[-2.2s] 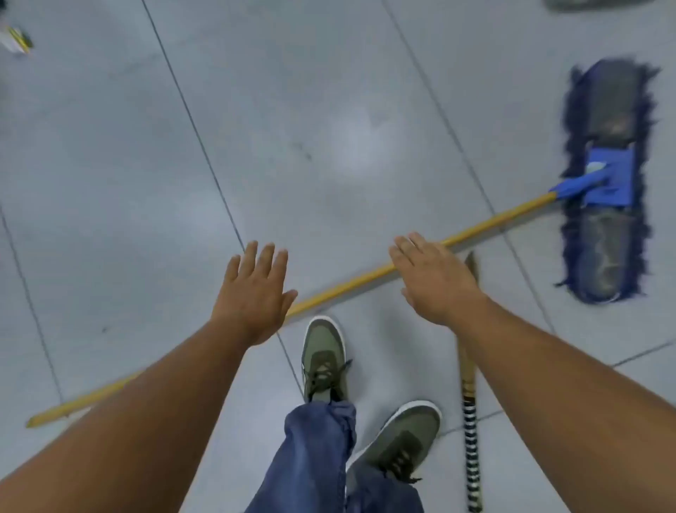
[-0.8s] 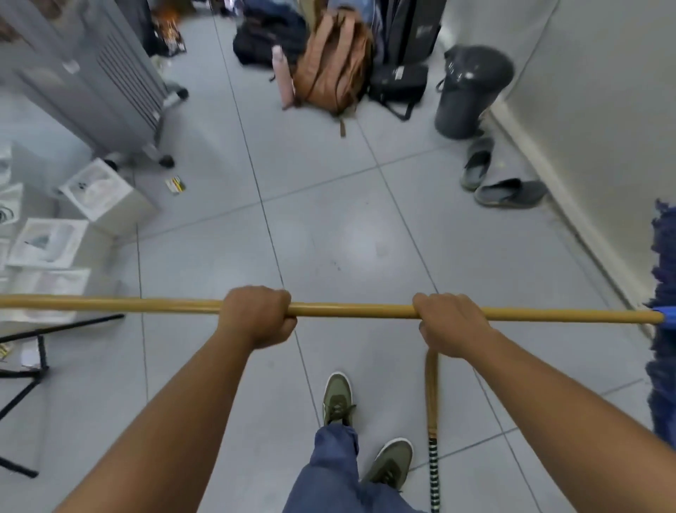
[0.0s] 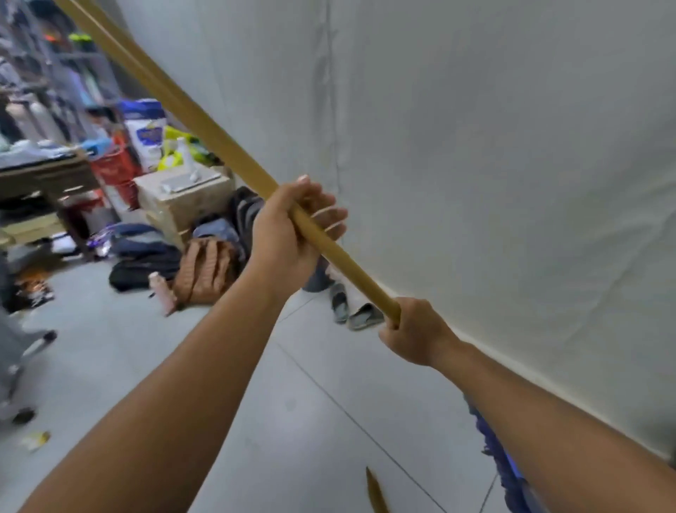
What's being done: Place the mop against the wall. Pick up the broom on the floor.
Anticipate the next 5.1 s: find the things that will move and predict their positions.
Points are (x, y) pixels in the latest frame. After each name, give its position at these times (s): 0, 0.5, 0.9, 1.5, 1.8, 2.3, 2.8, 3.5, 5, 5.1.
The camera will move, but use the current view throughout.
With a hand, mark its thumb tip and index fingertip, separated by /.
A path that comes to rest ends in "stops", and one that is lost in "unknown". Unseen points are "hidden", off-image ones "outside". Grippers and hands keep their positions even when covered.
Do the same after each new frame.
blue flat mop with yellow handle: (370, 288) (631, 370) outside outside outside hidden hidden outside outside outside
left hand: (315, 184)/(322, 194) outside unknown
right hand: (390, 326)/(396, 329) (578, 420)/(593, 426) outside outside outside outside outside outside outside outside

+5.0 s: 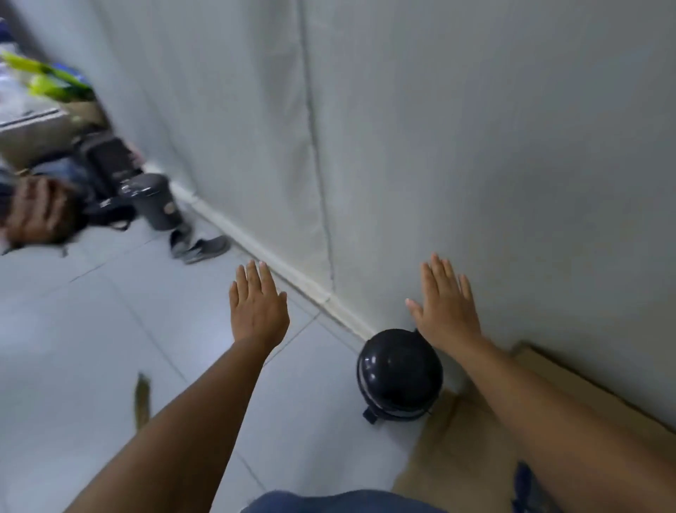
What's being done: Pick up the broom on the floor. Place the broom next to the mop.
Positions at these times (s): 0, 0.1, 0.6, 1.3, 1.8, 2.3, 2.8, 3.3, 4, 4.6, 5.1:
straw broom with striped handle: (142, 407) (142, 407) (142, 407) (142, 407) (125, 487) (7, 455) outside outside (269, 391) outside outside
left hand: (279, 291)/(256, 263) (214, 311)/(184, 288) outside outside outside outside outside outside (180, 319)/(191, 319) (447, 386)/(461, 396) (547, 448)/(569, 463)
right hand: (411, 297)/(428, 260) (346, 287)/(358, 249) (43, 384)/(16, 348) (95, 476)/(67, 486) (143, 481)/(136, 491) (48, 452)/(40, 463) outside (23, 337)/(25, 336) (266, 402)/(275, 390) outside outside

